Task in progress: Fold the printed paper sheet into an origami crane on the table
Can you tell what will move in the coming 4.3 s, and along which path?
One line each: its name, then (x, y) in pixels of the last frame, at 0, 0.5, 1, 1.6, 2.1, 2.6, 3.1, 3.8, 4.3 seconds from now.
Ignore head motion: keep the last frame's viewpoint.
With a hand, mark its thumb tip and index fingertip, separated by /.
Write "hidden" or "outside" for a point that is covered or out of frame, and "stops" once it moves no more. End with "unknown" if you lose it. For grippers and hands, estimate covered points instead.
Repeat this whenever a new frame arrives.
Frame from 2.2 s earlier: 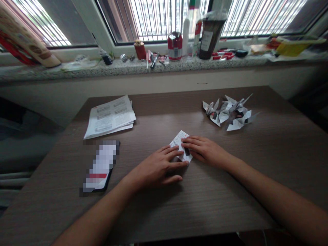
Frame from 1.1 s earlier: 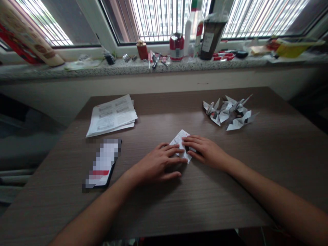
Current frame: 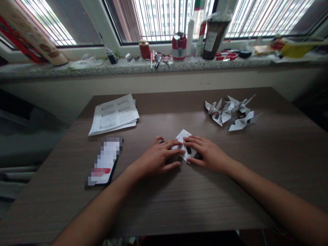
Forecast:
left hand: (179, 165)/(186, 154) (179, 166)/(185, 153) (181, 171)/(191, 161) (180, 169)/(190, 160) (181, 172)/(191, 160) (180, 166)/(185, 149) (180, 161)/(182, 145) stops
right hand: (188, 160)/(182, 145) (191, 158)/(182, 145) (191, 161)/(183, 144) (192, 162)/(183, 144) (190, 159)/(182, 143) (187, 158)/(181, 141) (186, 160)/(180, 140) (190, 153)/(189, 133) (192, 151)/(191, 132)

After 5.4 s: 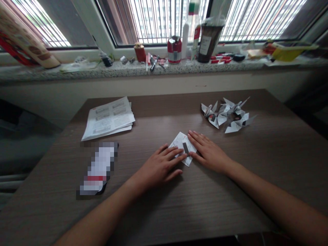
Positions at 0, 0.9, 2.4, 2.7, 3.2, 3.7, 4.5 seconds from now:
left hand: (182, 172)/(189, 156) (181, 170)/(187, 156) (173, 155)/(178, 151) (174, 157)/(179, 153) (170, 152)/(174, 150) (169, 147)/(171, 144) (178, 165)/(188, 152)
right hand: (190, 154)/(187, 134) (192, 154)/(183, 141) (193, 153)/(187, 144) (194, 148)/(187, 146) (194, 149)/(189, 146) (198, 141)/(196, 139) (194, 141)/(190, 139)

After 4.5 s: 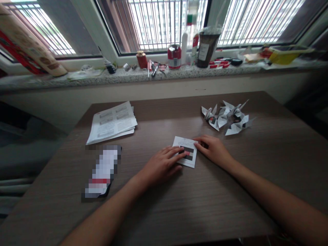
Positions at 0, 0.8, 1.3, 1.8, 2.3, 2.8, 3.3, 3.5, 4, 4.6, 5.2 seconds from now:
left hand: (180, 168)/(189, 154) (181, 170)/(186, 153) (181, 170)/(186, 156) (182, 171)/(187, 156) (184, 173)/(189, 157) (184, 176)/(189, 165) (184, 176)/(189, 164) (185, 176)/(192, 162) (184, 176)/(190, 162) stops
right hand: (195, 144)/(191, 142) (198, 150)/(192, 147) (200, 152)/(192, 150) (201, 149)/(192, 146) (198, 149)/(195, 149) (192, 146)/(190, 147) (188, 144)/(189, 145) stops

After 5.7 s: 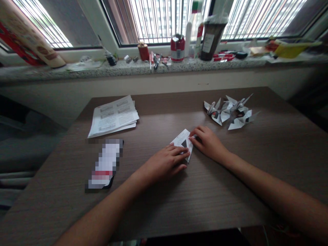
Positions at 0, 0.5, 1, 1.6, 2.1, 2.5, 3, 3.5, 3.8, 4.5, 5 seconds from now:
left hand: (185, 167)/(192, 155) (184, 169)/(194, 157) (183, 173)/(192, 161) (181, 174)/(191, 162) (182, 173)/(191, 162) (183, 175)/(192, 161) (183, 176)/(191, 166) (181, 172)/(191, 163) (185, 170)/(193, 156) (187, 169)/(192, 152) (186, 168)/(193, 153)
right hand: (191, 138)/(190, 138) (193, 153)/(187, 147) (192, 154)/(187, 147) (192, 153)/(185, 146) (192, 153)/(186, 146) (193, 152)/(187, 146) (193, 152)/(186, 147) (194, 152)/(186, 147) (194, 153)/(186, 147) (194, 151)/(186, 144) (199, 163)/(188, 151)

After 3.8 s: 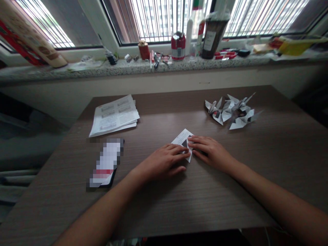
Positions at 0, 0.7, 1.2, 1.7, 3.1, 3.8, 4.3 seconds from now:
left hand: (185, 169)/(193, 156) (187, 169)/(193, 152) (187, 168)/(194, 152) (187, 168)/(193, 153) (187, 163)/(190, 151) stops
right hand: (194, 152)/(186, 146) (195, 151)/(187, 144) (200, 163)/(189, 150) (201, 154)/(190, 144) (202, 167)/(190, 158) (202, 169)/(190, 158) (201, 163)/(192, 147)

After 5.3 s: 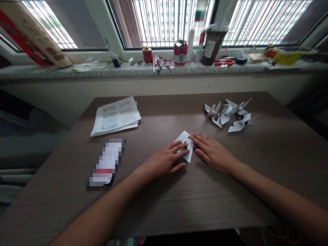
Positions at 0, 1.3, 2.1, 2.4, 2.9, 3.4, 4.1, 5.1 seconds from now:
left hand: (186, 166)/(190, 152) (181, 163)/(188, 152) (182, 161)/(189, 151) (183, 161)/(189, 149) (173, 156)/(179, 148) (174, 153)/(177, 152) (178, 147)/(178, 146) (181, 144)/(179, 143)
right hand: (195, 151)/(189, 135) (186, 143)/(178, 133) (188, 142)/(181, 131) (192, 149)/(183, 140) (192, 152)/(183, 142) (192, 154)/(183, 144) (192, 155)/(182, 148) (193, 156)/(183, 153)

